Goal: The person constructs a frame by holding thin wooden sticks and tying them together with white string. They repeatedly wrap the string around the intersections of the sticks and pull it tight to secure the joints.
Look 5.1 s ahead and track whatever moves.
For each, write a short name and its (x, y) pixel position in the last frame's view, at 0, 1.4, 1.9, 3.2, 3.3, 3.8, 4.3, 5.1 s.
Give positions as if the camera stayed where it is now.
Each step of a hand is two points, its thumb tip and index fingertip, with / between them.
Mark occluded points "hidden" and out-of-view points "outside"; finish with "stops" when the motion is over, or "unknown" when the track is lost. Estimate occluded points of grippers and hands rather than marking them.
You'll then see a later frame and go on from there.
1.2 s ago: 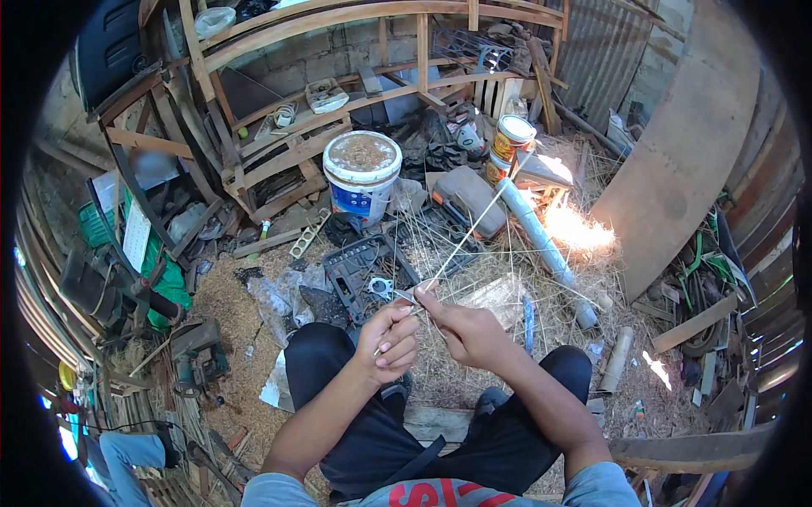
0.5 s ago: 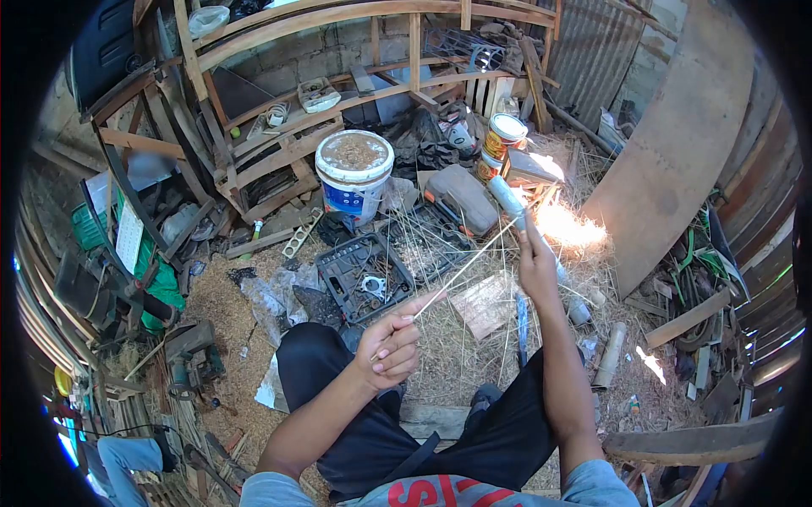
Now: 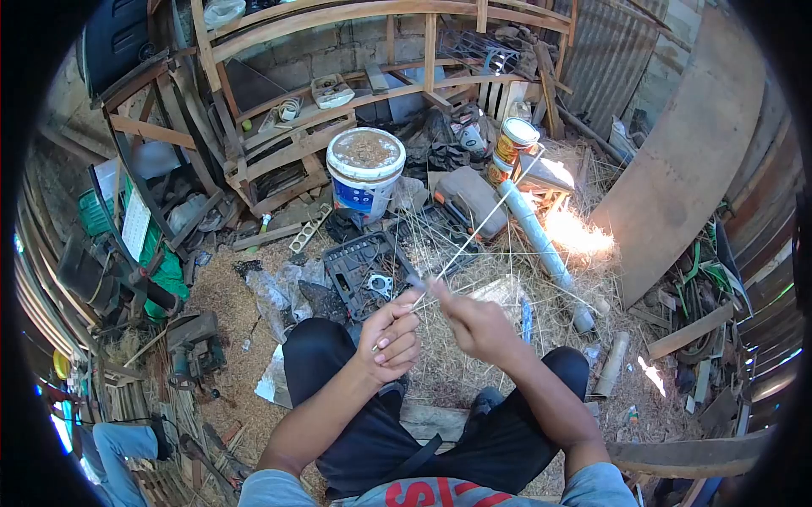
thin wooden stick: (476, 232) (477, 243) (477, 275) (463, 204) (467, 208) (478, 222) (470, 237) (478, 254)
small knife: (422, 286) (463, 251) (528, 226) (534, 234) (511, 231) (424, 274) (523, 225) (512, 229)
left hand: (404, 307)/(434, 282) (417, 319)/(443, 289) (421, 328)/(452, 300) (385, 292)/(412, 260) (403, 282)/(429, 253) (406, 300)/(430, 276) (396, 314)/(427, 286) (408, 324)/(435, 291)
right hand: (453, 318)/(433, 280) (479, 284)/(472, 247) (533, 247)/(530, 217) (532, 237)/(522, 234) (506, 251)/(512, 223) (449, 305)/(435, 271) (520, 247)/(520, 221) (509, 259)/(511, 220)

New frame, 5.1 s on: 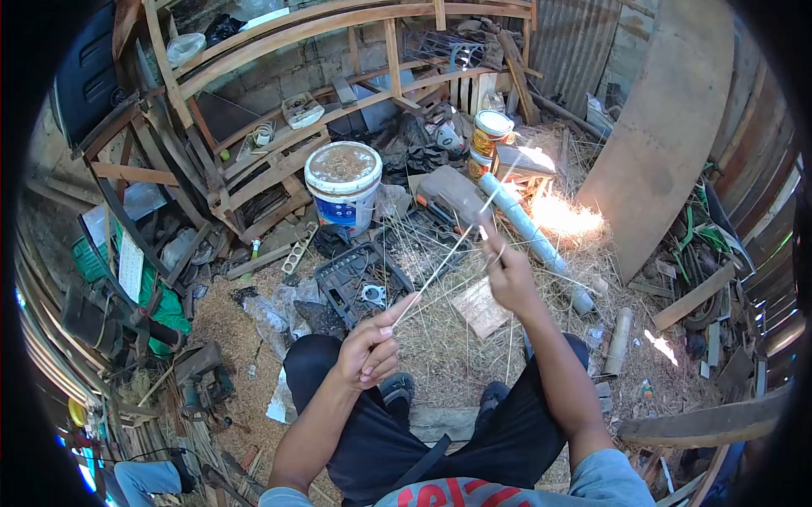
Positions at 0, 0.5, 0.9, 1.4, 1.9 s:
thin wooden stick: (449, 255) (441, 229) (445, 220) (452, 237) (457, 231)
small knife: (482, 224) (407, 280) (392, 296) (486, 221) (399, 298)
right hand: (484, 255)/(480, 216) (435, 314)/(412, 279) (436, 315)/(403, 286) (493, 250)/(488, 213) (444, 320)/(408, 287)

